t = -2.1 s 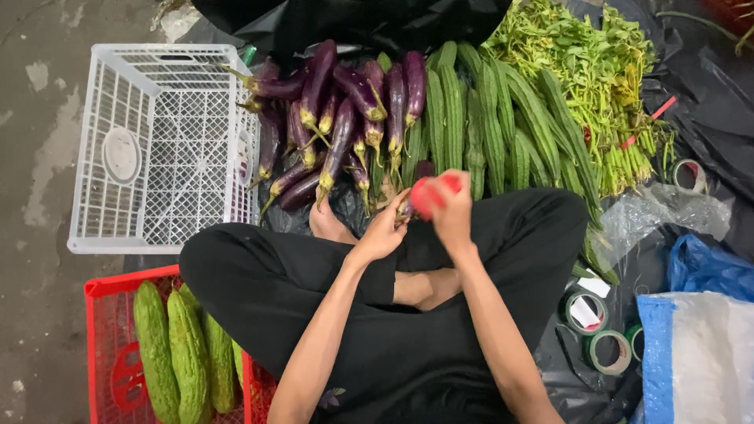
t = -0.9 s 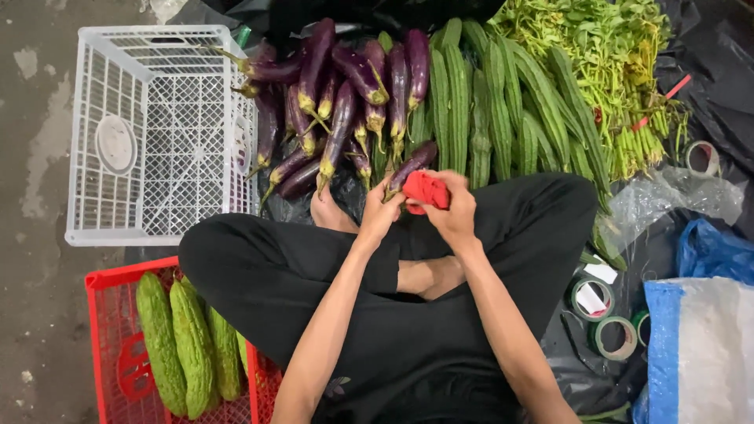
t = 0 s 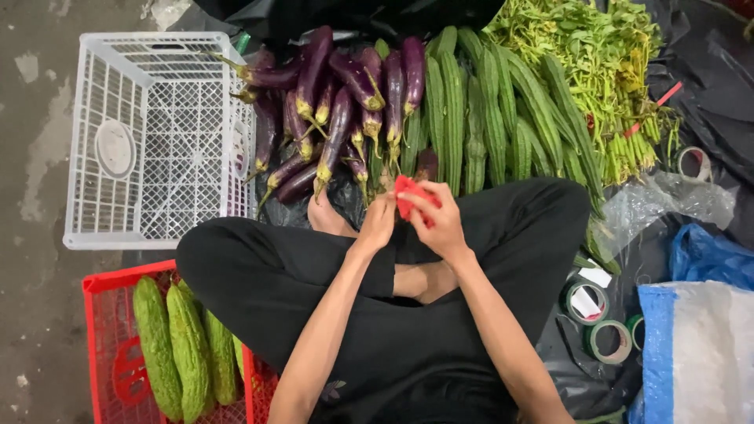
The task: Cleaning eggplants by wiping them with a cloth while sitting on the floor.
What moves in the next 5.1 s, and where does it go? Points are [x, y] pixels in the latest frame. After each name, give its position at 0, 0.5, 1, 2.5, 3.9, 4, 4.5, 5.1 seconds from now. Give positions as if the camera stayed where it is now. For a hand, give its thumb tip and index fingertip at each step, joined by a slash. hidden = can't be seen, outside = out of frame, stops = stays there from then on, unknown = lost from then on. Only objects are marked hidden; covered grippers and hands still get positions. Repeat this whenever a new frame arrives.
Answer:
red cloth: [412, 198] [429, 182] [427, 215] [413, 235] [429, 235] [452, 212] [439, 235] [457, 214]
slender purple eggplant: [422, 172] [416, 189] [427, 196] [428, 193] [450, 210] [443, 225] [452, 212] [444, 223]
left hand: [390, 187]/[405, 209] [387, 189]/[397, 214] [415, 220]/[415, 228] [411, 236]/[415, 213] [423, 264]/[420, 246] [425, 263]/[430, 238] [414, 239]/[416, 234] [413, 240]/[418, 251]
right hand: [412, 206]/[401, 195] [414, 201]/[434, 167] [421, 229]/[429, 204] [420, 255]/[409, 227] [434, 246]/[422, 237] [462, 230]/[447, 212] [444, 248]/[431, 231] [465, 229]/[452, 215]

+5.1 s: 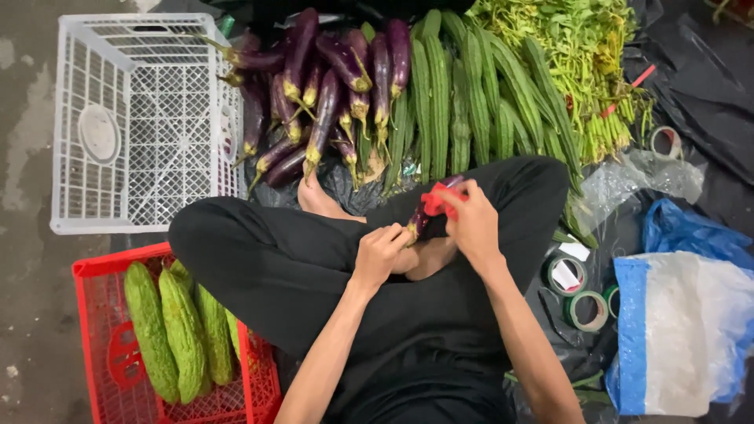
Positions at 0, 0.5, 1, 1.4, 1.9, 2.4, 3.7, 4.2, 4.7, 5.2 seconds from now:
red cloth: [442, 200] [446, 185] [466, 171] [437, 179] [423, 213] [422, 207] [418, 204] [435, 196] [433, 212] [437, 198]
slender purple eggplant: [429, 210] [427, 213] [433, 203] [421, 216] [408, 201] [126, 70] [193, 169] stops
glossy purple eggplant: [323, 119] [323, 119] [323, 119] [323, 119] [323, 119] [323, 119] [323, 119] [378, 178] [423, 226] [427, 228]
left hand: [399, 227]/[405, 238] [413, 234]/[409, 253] [407, 229]/[406, 249] [421, 248]/[406, 220] [403, 220]/[395, 202] [158, 112]/[118, 83] [337, 151]/[303, 132] [396, 211]/[375, 208] [418, 251]/[408, 228] [421, 250]/[407, 232]
right hand: [450, 215]/[436, 201] [453, 193]/[442, 196] [474, 191]/[460, 171] [430, 224]/[417, 191] [400, 240]/[410, 216] [415, 226]/[413, 212] [409, 216]/[409, 208] [441, 196]/[449, 168] [432, 228]/[422, 213] [439, 211]/[418, 197]

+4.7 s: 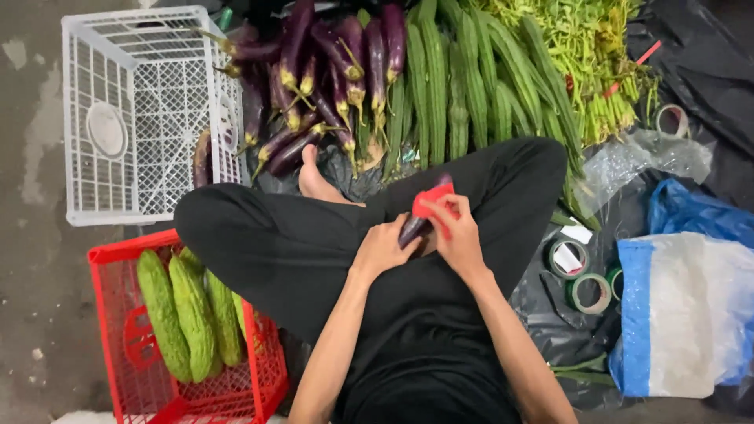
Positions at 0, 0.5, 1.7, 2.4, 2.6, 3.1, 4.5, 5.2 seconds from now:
red cloth: [432, 201] [436, 187] [444, 171] [425, 213] [442, 192] [428, 198] [430, 185] [423, 191]
left hand: [417, 240]/[408, 218] [421, 240]/[408, 222] [422, 230]/[396, 185] [408, 243]/[408, 205] stops
right hand: [431, 217]/[421, 203] [438, 201]/[417, 187] [456, 183]/[436, 160] [428, 232]/[405, 214] [448, 215]/[435, 185] [427, 227]/[416, 188] [417, 205]/[416, 180] [405, 211]/[407, 183]

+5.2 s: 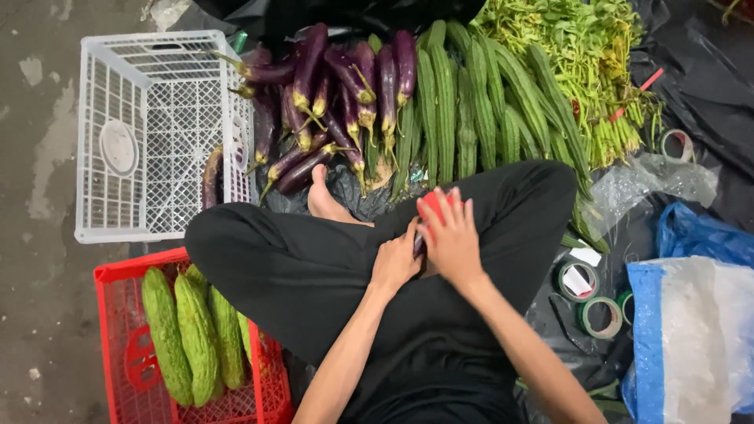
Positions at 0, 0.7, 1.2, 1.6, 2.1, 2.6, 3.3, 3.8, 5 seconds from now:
red cloth: [434, 207] [433, 215] [453, 216] [441, 219] [455, 205] [457, 203] [448, 213] [458, 202] [448, 211]
glossy purple eggplant: [422, 233] [426, 232] [425, 244] [428, 235] [430, 236] [430, 237] [437, 236] [438, 231] [431, 239]
left hand: [419, 255]/[416, 218] [422, 256]/[419, 218] [424, 261]/[426, 226] [427, 259]/[426, 222] [425, 261]/[426, 226] [423, 260]/[426, 221] [425, 262]/[425, 223] [432, 255]/[415, 239] [433, 260]/[421, 232]
right hand: [416, 227]/[418, 199] [439, 213]/[439, 188] [422, 241]/[435, 207] [425, 192]/[443, 200] [425, 222]/[430, 204] [437, 221]/[436, 203] [446, 258]/[434, 208] [458, 237]/[445, 191] [450, 255]/[431, 225]

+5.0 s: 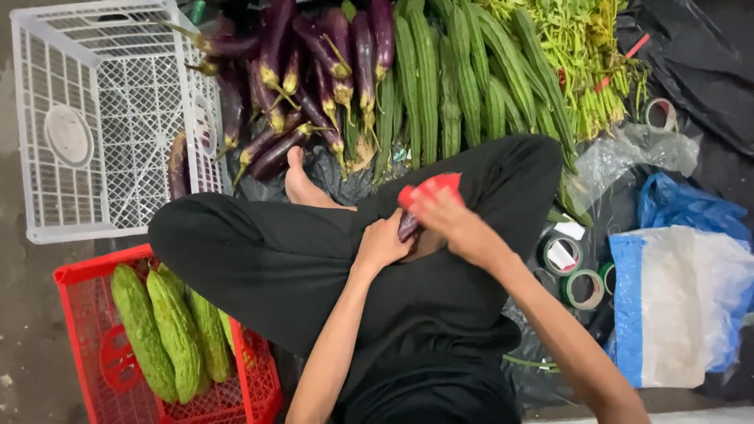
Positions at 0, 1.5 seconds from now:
right hand: [433, 236]/[412, 206] [433, 202]/[403, 181]

